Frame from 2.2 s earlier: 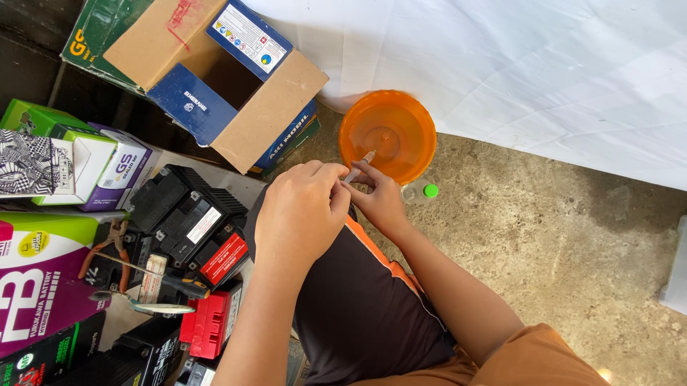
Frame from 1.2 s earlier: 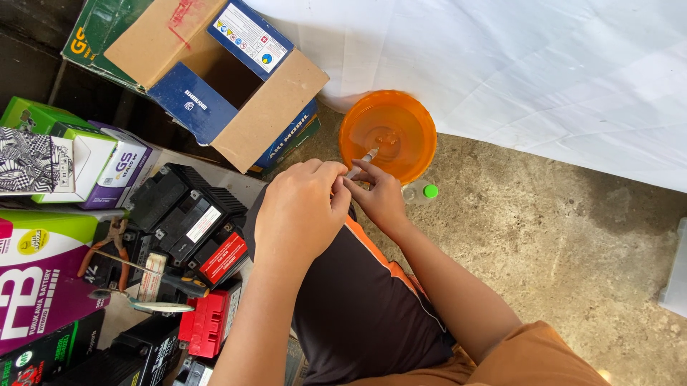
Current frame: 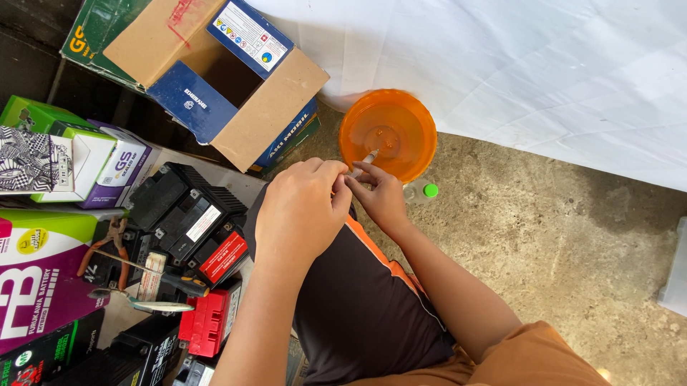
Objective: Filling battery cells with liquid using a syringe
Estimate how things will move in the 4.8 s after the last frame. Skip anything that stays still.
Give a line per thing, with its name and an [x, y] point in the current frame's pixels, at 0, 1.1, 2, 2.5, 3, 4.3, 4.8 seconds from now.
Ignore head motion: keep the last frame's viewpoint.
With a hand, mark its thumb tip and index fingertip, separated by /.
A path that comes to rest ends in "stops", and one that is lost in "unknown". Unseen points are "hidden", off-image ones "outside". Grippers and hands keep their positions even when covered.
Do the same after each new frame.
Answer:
clear plastic syringe with needle: [360, 168] [360, 168] [358, 168] [346, 155] [248, 168] outside outside
left hand: [337, 178]/[342, 171] [339, 177]/[342, 169] [337, 174]/[340, 168] [309, 183]/[312, 170] [326, 308]/[312, 271] outside outside
right hand: [350, 179]/[355, 165] [353, 178]/[355, 166] [349, 178]/[351, 166] [342, 165]/[339, 145] [263, 167]/[254, 139] outside outside

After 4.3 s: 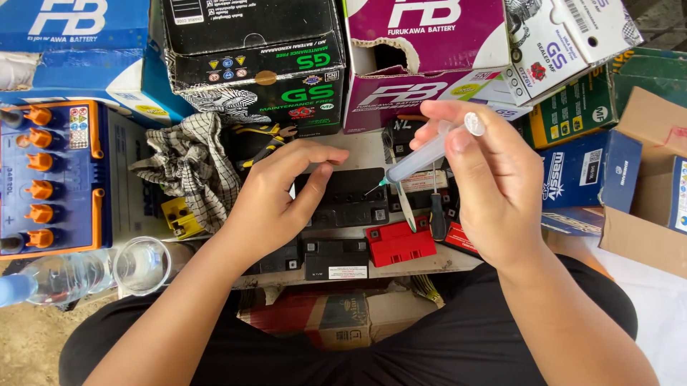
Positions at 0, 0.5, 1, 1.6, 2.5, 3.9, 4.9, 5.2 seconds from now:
clear plastic syringe with needle: [423, 157] [372, 167] [350, 157] [354, 157] [358, 150] stops
left hand: [326, 174]/[341, 158] [333, 178]/[349, 162] [345, 192]/[357, 171] [348, 185]/[361, 160] [354, 179]/[362, 163] [357, 179]/[363, 173] stops
right hand: [451, 137]/[428, 108] [371, 167]/[358, 115] [343, 167]/[323, 121] [350, 152]/[341, 127] [353, 133]/[342, 109] [356, 134]/[344, 110] [357, 130]/[346, 103] [358, 130]/[346, 104]

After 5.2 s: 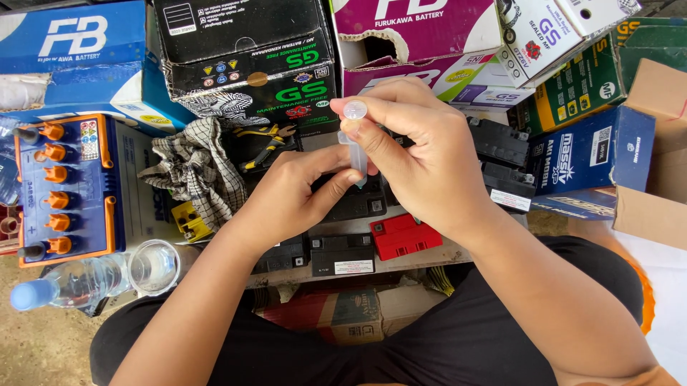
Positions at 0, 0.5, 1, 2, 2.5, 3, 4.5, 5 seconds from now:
right hand: [350, 129]/[337, 103] [346, 129]/[338, 104] [347, 130]/[341, 104] [351, 129]/[345, 102] [355, 127]/[349, 99] [354, 124]/[348, 99] [360, 125]/[355, 98] [359, 132]/[356, 100]

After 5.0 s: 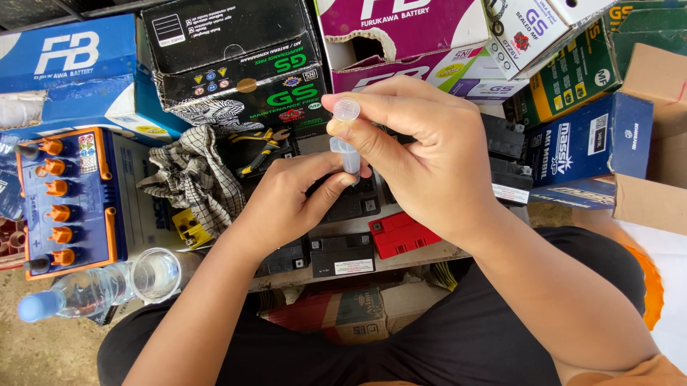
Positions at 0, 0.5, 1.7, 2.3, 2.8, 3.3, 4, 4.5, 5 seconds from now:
clear plastic syringe with needle: [349, 148] [349, 148] [426, 189] [624, 305] [661, 356] [685, 356] [631, 326] [642, 328] [640, 327]
left hand: [350, 184]/[358, 174] [350, 184]/[359, 175] [341, 188]/[355, 163] [510, 298]/[534, 277] [599, 365]/[614, 341] [665, 367]/[686, 349] [673, 327]/[678, 309] [685, 328]/outside [683, 328]/outside
right hand: [338, 131]/[332, 98] [341, 129]/[334, 101] [442, 200]/[388, 186] [518, 307]/[581, 315] [575, 340]/outside [616, 344]/[681, 335] [582, 322]/[604, 305] [591, 315]/[599, 301] [583, 313]/[594, 300]

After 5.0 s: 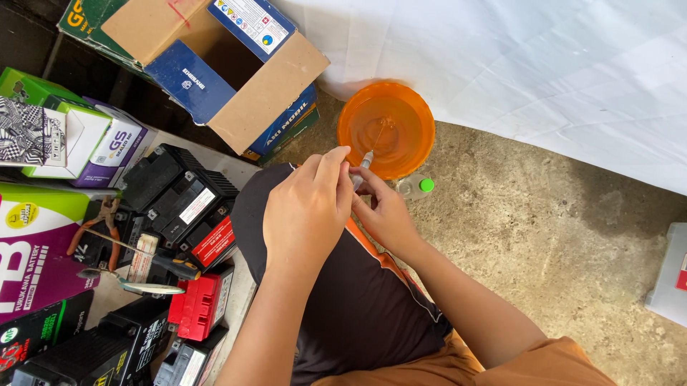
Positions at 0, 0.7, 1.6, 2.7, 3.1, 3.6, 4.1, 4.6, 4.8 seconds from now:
clear plastic syringe with needle: [361, 172] [360, 170] [359, 170] [360, 171] [359, 171] [343, 155] [159, 229] outside outside
left hand: [343, 168]/[343, 149] [349, 170]/[343, 155] [349, 171]/[343, 159] [349, 171]/[344, 162] [349, 170]/[344, 161] [310, 188]/[317, 171] [226, 360]/[209, 340] outside outside
right hand: [347, 194]/[349, 170] [349, 194]/[350, 171] [349, 193]/[346, 174] [352, 193]/[346, 176] [348, 193]/[344, 177] [345, 164]/[340, 137] [175, 222]/[145, 185] outside outside

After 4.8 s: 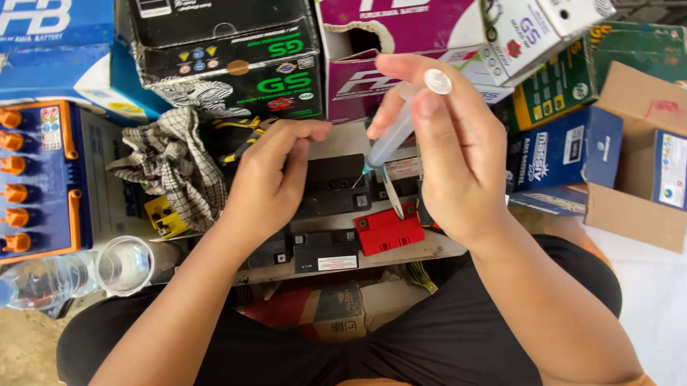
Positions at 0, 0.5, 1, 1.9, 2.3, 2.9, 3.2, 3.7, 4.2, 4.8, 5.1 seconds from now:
clear plastic syringe with needle: [397, 131] [362, 126] [330, 136] [369, 128] [378, 139] [370, 131] [363, 125] [364, 121] stops
left hand: [301, 151]/[325, 130] [303, 135]/[317, 118] [305, 134]/[315, 114] [345, 158]/[355, 133] [349, 169]/[362, 143] [351, 162]/[359, 144] [352, 158]/[361, 141] [348, 157]/[360, 141] stops
right hand: [422, 98]/[385, 62] [371, 105]/[349, 73] [323, 130]/[299, 97] [378, 112]/[370, 90] [393, 137]/[383, 101] [379, 119]/[373, 92] [369, 108]/[365, 83] [370, 101]/[363, 77] [368, 100]/[365, 76] stops

